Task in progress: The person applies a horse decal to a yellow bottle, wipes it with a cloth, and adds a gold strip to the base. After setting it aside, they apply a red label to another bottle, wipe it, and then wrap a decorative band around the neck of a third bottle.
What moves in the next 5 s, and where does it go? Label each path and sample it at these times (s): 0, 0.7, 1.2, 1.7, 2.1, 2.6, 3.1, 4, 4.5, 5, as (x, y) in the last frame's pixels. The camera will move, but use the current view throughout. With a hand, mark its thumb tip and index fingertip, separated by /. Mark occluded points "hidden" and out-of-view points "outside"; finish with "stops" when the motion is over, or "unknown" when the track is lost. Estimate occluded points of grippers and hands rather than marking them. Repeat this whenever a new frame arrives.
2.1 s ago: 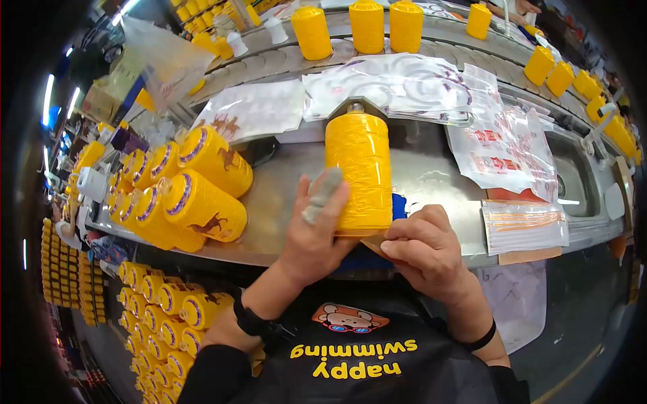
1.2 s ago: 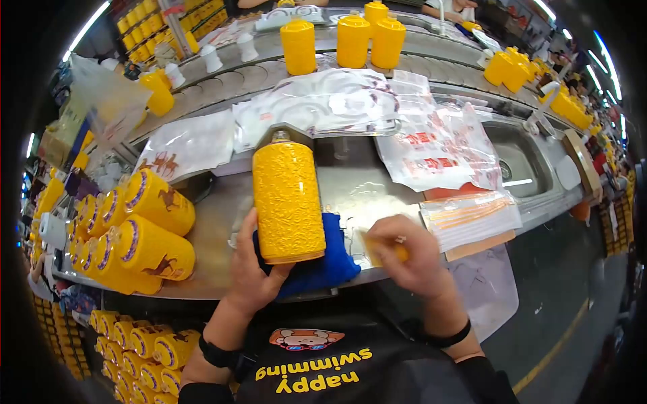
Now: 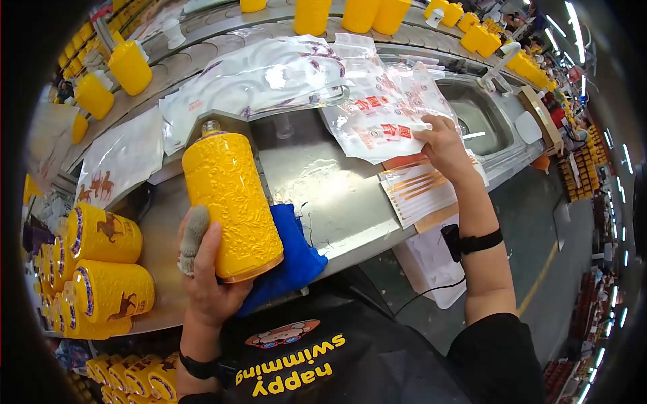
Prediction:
yellow embossed bottle: (231, 205) (229, 202) (218, 175) (218, 175) (218, 175) (244, 210) (235, 224) (247, 201) stops
red Chinese-character decal: hidden hidden hidden hidden hidden (318, 37) (378, 83) (228, 194) (220, 195) (219, 193)
small clear decal with round emblem: hidden hidden (393, 159) (324, 202) (313, 180) hidden hidden hidden hidden hidden
left hand: (255, 266)/(216, 226) (254, 267)/(215, 226) (307, 262)/(293, 226) (303, 203)/(298, 192) (297, 208)/(291, 189) (206, 216)/(185, 170) (197, 208)/(194, 171) (173, 206)/(186, 167) (212, 211)/(189, 168) (214, 211)/(188, 166)
right hand: (429, 144)/(417, 133) (431, 142)/(431, 141) (401, 168)/(408, 170) (358, 209)/(358, 157) (331, 174)/(337, 164) (324, 29)/(335, 28) (380, 73)/(386, 71) (238, 148)/(247, 134) (208, 156)/(223, 145) (207, 153)/(222, 142)

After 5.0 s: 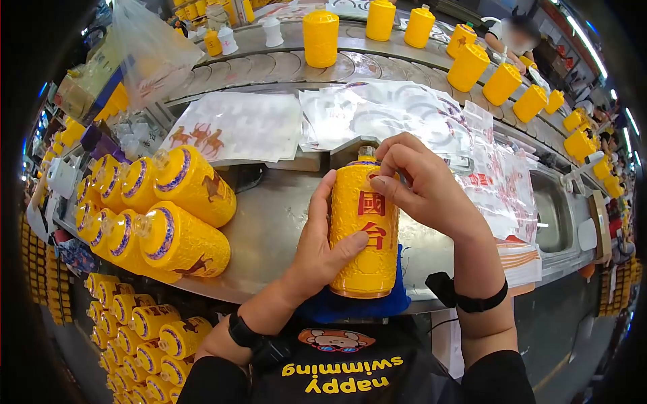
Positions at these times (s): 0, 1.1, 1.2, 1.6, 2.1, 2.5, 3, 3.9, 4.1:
flat amber scraper: hidden hidden hidden hidden hidden hidden hidden (442, 216) (419, 199)
left hand: (365, 233)/(339, 178) (364, 231)/(338, 176) (364, 233)/(336, 179) (352, 199)/(340, 170) (360, 178)/(349, 165) (359, 176)/(349, 162) (359, 168)/(353, 163) (362, 208)/(334, 171) (368, 206)/(337, 171)
right hand: (376, 181)/(393, 179) (395, 233)/(394, 187) (397, 232)/(395, 188) (387, 237)/(392, 186) (387, 235)/(393, 187) (385, 235)/(393, 187) (384, 235)/(391, 188) (433, 204)/(440, 178) (412, 186)/(424, 171)

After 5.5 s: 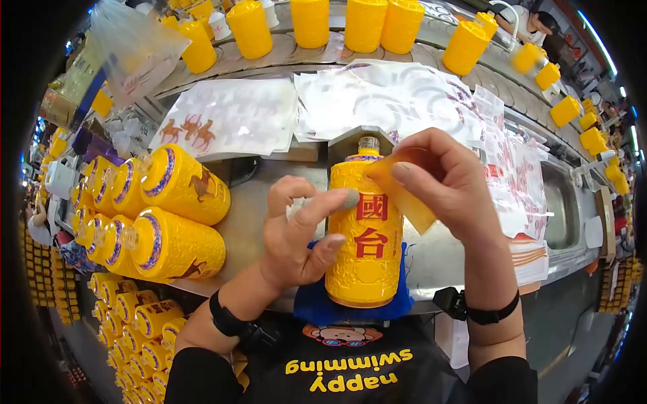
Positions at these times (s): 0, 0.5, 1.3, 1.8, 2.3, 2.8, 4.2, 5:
yellow embossed bottle: (364, 230) (364, 232) (361, 236) (363, 244) (374, 235) (357, 229) (346, 232) (353, 236)
flat amber scraper: (406, 190) (401, 173) (377, 297) (398, 254) hidden hidden hidden hidden
red Chinese-character decal: (371, 223) (370, 222) (370, 223) (369, 228) (365, 218) (339, 220) (328, 229) (341, 240)
left hand: (341, 234)/(341, 194) (325, 231)/(321, 194) (323, 278)/(326, 228) (348, 285)/(350, 223) (332, 264)/(323, 203) (315, 259)/(305, 204) (306, 249)/(301, 208) (315, 250)/(311, 213)
right hand: (403, 158)/(406, 147) (402, 150)/(408, 144) (382, 292)/(378, 288) (409, 230)/(406, 223) (523, 237)/(518, 223) (537, 175)/(540, 183) (535, 168)/(541, 174) (509, 131)/(512, 130)

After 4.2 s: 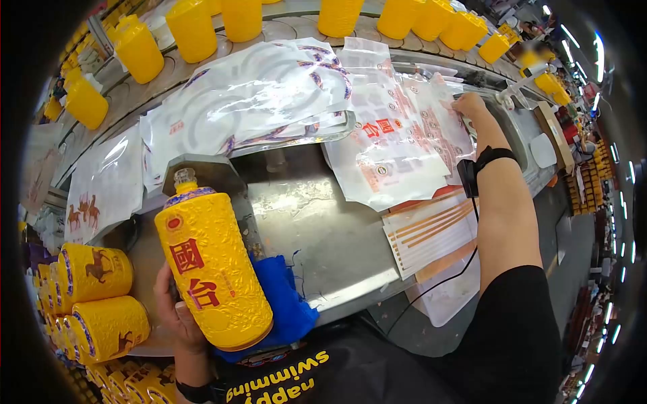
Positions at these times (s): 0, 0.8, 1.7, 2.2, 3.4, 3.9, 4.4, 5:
yellow embossed bottle: (213, 268) (214, 270) (189, 305) (202, 283) stops
red Chinese-character decal: (194, 272) (203, 278) (186, 289) (199, 267) stops
small clear decal with round emblem: hidden hidden (224, 336) (227, 308) (230, 301) stops
left hand: (175, 303)/(167, 260) (177, 304)/(178, 260) (172, 342)/(168, 293) (219, 326)/(176, 272) (207, 332)/(176, 271) (211, 332)/(178, 272) (199, 331)/(177, 271) (204, 328)/(176, 271)
right hand: (448, 105)/(458, 109) (403, 74)/(407, 71) (222, 355)/(226, 349) (225, 323)/(231, 313) (249, 327)/(259, 293) (248, 327)/(260, 293) (247, 329)/(258, 291) (248, 324)/(259, 293)

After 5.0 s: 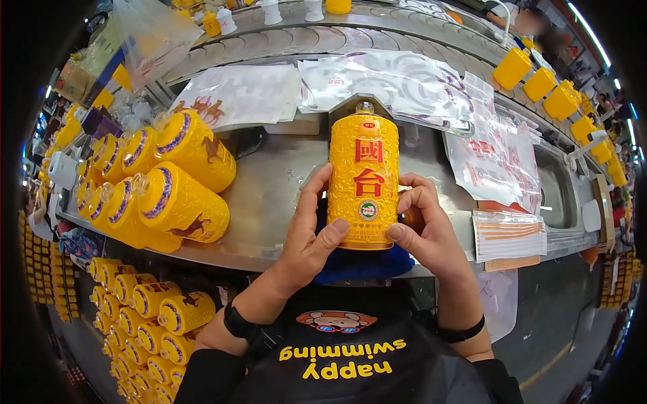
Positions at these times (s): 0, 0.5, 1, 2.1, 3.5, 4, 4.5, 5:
flat amber scraper: (411, 218) (413, 218) (410, 218) (387, 177) (415, 232) (356, 252) (417, 233) (423, 223)
right hand: (387, 229)/(400, 210) (389, 227)/(399, 212) (387, 227)/(401, 211) (397, 184)/(404, 168) (422, 215)/(421, 205) (387, 276)/(374, 260) (425, 216)/(424, 211) (429, 210)/(432, 201)

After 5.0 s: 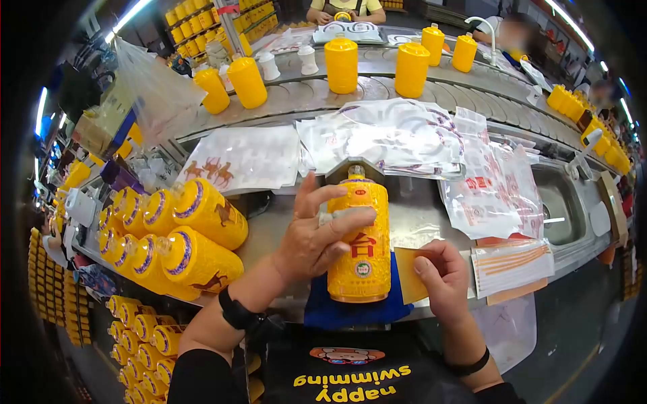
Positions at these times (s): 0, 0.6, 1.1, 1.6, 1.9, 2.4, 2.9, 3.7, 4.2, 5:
yellow embossed bottle: (359, 240) (354, 241) (286, 238) (270, 202) (257, 194) stops
yellow embossed bottle: (246, 82) (246, 82) (246, 82) (246, 82) (246, 82) (295, 63) (296, 79) (170, 363) (247, 272) (293, 268)
flat amber scraper: (411, 274) (411, 240) (462, 259) (469, 182) hidden hidden hidden hidden hidden hidden
red Chinese-character decal: (362, 233) (358, 230) (296, 251) hidden hidden hidden hidden hidden hidden hidden
small clear decal with round emblem: (363, 270) (359, 271) (317, 281) hidden hidden hidden hidden hidden hidden hidden
left hand: (352, 245)/(367, 215) (338, 168)/(359, 179) (227, 197)/(248, 190) (245, 169)/(235, 169) (243, 190)/(224, 169) (254, 244)/(252, 232) (257, 273)/(229, 243) (266, 289)/(223, 239) (275, 291)/(234, 236) (285, 272)/(269, 220)
right hand: (416, 262)/(419, 253) (411, 229)/(412, 225) (478, 242)/(474, 236) (476, 157)/(458, 141) (368, 49)/(356, 43) (338, 43)/(339, 37) (388, 21)/(395, 18) (263, 240)/(254, 213) (314, 280)/(316, 260) (360, 295)/(348, 239)

